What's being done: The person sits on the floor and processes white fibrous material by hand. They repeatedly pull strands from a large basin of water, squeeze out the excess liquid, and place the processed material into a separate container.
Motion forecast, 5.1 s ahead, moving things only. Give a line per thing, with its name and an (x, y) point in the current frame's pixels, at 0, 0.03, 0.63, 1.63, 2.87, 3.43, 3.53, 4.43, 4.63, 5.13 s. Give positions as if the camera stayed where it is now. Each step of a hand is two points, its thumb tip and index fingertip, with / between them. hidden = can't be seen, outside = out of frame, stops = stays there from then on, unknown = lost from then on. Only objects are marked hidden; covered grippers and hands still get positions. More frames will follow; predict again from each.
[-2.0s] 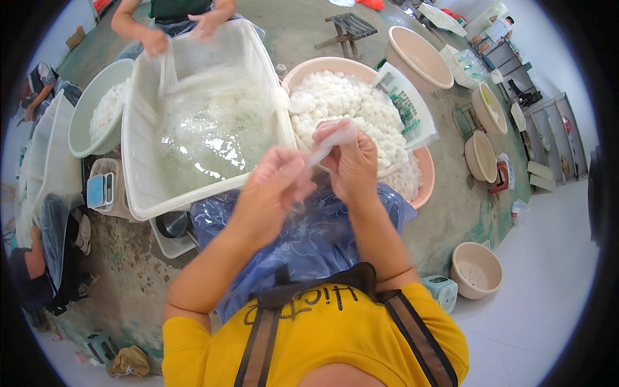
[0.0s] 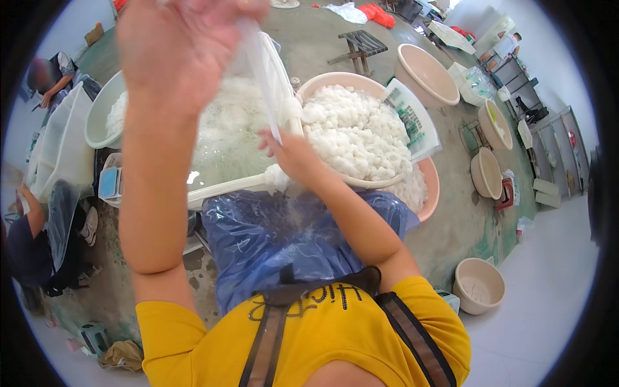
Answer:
white noodle bundle: (259, 68) (252, 61) (257, 168) (313, 170) hidden hidden hidden hidden hidden hidden
white noodle bundle: hidden hidden hidden hidden (268, 111) (229, 75) (208, 82) (281, 128) (300, 133) (293, 155)
left hand: outside outside (212, 86)/(236, 91) (303, 165)/(310, 163) (261, 16)/(272, 23) unknown
right hand: (271, 152)/(267, 140) (274, 158)/(272, 146) (262, 181)/(254, 171) (323, 174)/(322, 171) (294, 160)/(297, 157) (273, 167)/(273, 156) (283, 171)/(286, 163) (288, 142)/(290, 139) (303, 128)/(289, 127) (297, 153)/(300, 151)

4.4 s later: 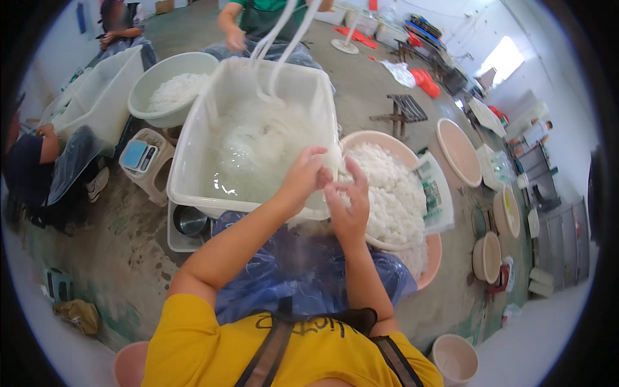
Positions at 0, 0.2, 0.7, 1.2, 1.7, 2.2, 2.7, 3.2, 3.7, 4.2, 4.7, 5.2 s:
white noodle bundle: (330, 172) (349, 184) (332, 201) (350, 223) (377, 205) hidden hidden hidden hidden hidden hidden hidden
white noodle bundle: hidden hidden hidden hidden hidden (252, 113) (334, 177) (332, 174) (336, 197) (370, 211) (375, 205) (383, 206)
left hand: (325, 160)/(330, 156) (338, 139)/(359, 145) (325, 227)/(332, 229) (342, 213)/(348, 207) (336, 232)/(338, 228) outside (345, 123)/(355, 127) (331, 129)/(344, 140) (308, 210)/(316, 213) (343, 207)/(345, 208) (349, 207)/(363, 206) (349, 213)/(350, 198)
right hand: (333, 187)/(334, 185) (351, 180)/(338, 175) (337, 200)/(339, 199) (354, 226)/(359, 222) (393, 189)/(385, 188) (295, 216)/(300, 217) (349, 165)/(350, 143) (324, 183)/(332, 158) (336, 193)/(341, 195) (367, 206)/(363, 202) (397, 199)/(387, 195) (408, 185)/(397, 180)

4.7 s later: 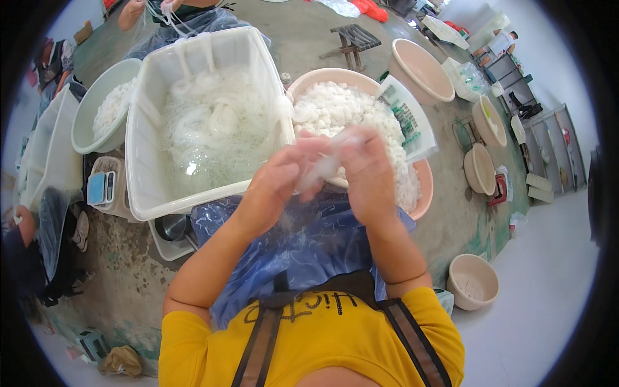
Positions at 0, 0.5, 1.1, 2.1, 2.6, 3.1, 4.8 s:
white noodle bundle: (329, 158) (340, 154) (336, 143) hidden hidden hidden hidden
white noodle bundle: hidden hidden (237, 95) (275, 147) (331, 155) (302, 169) hidden
left hand: (300, 168)/(317, 162) (306, 172)/(303, 154) outside (224, 111)/(238, 113) (298, 176)/(299, 163) (285, 171)/(301, 163) (117, 39)/(117, 19)
right hand: (352, 144)/(339, 142) (364, 121)/(348, 119) (322, 160)/(326, 154) (262, 147)/(260, 142) (329, 145)/(314, 149) (293, 170)/(290, 161) (261, 185)/(267, 182)

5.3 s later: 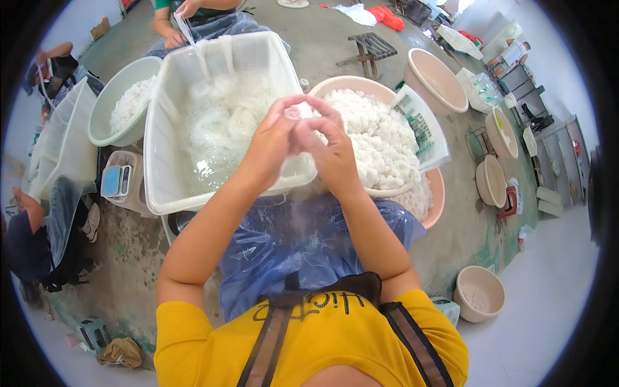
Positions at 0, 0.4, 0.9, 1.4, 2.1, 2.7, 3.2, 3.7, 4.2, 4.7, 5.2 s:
white noodle bundle: (298, 116) (253, 126) (278, 145) (294, 169) (320, 167) (335, 167) (375, 146) hidden hidden hidden hidden
left hand: (289, 102)/(300, 100) (215, 45)/(243, 45) (288, 125)/(292, 130) (273, 98)/(287, 103) (313, 162)/(323, 159) (304, 166)/(323, 162) (308, 171)/(309, 166) (191, 162)/(189, 165) (204, 170)/(197, 176) (206, 169)/(200, 176) (214, 161)/(214, 155)
right hand: (301, 136)/(304, 118) (288, 186)/(286, 165) (372, 200)/(371, 197) (292, 172)/(286, 166) (330, 155)/(324, 162) (345, 167)/(346, 158) (388, 123)/(380, 116) (340, 172)/(337, 158) (374, 141)/(373, 130) (290, 182)/(299, 182) (291, 175)/(293, 171)

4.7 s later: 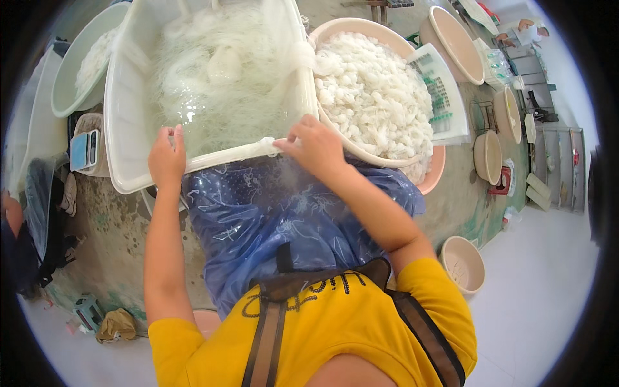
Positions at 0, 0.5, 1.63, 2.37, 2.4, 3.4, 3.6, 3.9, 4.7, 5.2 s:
white noodle bundle: hidden hidden (282, 68) (252, 94) (239, 108) (287, 174) (272, 184) (296, 162) (321, 182) (341, 207)
left hand: (179, 128)/(174, 135) (188, 117)/(189, 108) (274, 24)/(307, 27) outside/(258, 5) (189, 1)/(238, 4) (279, 196)/(280, 186) (293, 203)/(293, 194) (292, 209)/(292, 191) (287, 188)/(284, 170) (320, 199)/(311, 174)
right hand: (285, 141)/(295, 141) (291, 143)/(293, 135) (326, 57)/(318, 19) (248, 118)/(240, 101) (244, 128)/(236, 114) (286, 177)/(283, 170) (273, 183)/(269, 177) (302, 167)/(298, 162) (329, 186)/(324, 179) (345, 208)/(344, 200)

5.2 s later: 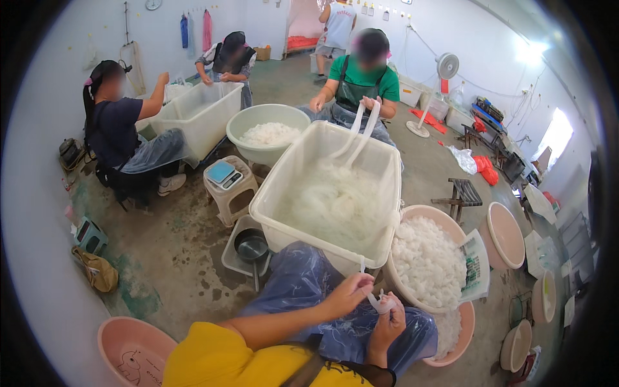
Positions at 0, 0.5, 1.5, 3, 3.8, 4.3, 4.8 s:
white noodle bundle: (380, 304) (423, 288) (394, 247) hidden hidden hidden hidden
left hand: (370, 292)/(372, 278) (397, 283)/(404, 275) (390, 250)/(394, 247) (280, 212)/(274, 213) (280, 216)/(276, 215) (281, 213)/(276, 214) (279, 210)/(275, 210)
right hand: (384, 302)/(385, 299) (435, 285)/(423, 278) (395, 257)/(400, 254) (418, 310)/(414, 307) (351, 283)/(346, 278) (450, 193)/(450, 182) unknown

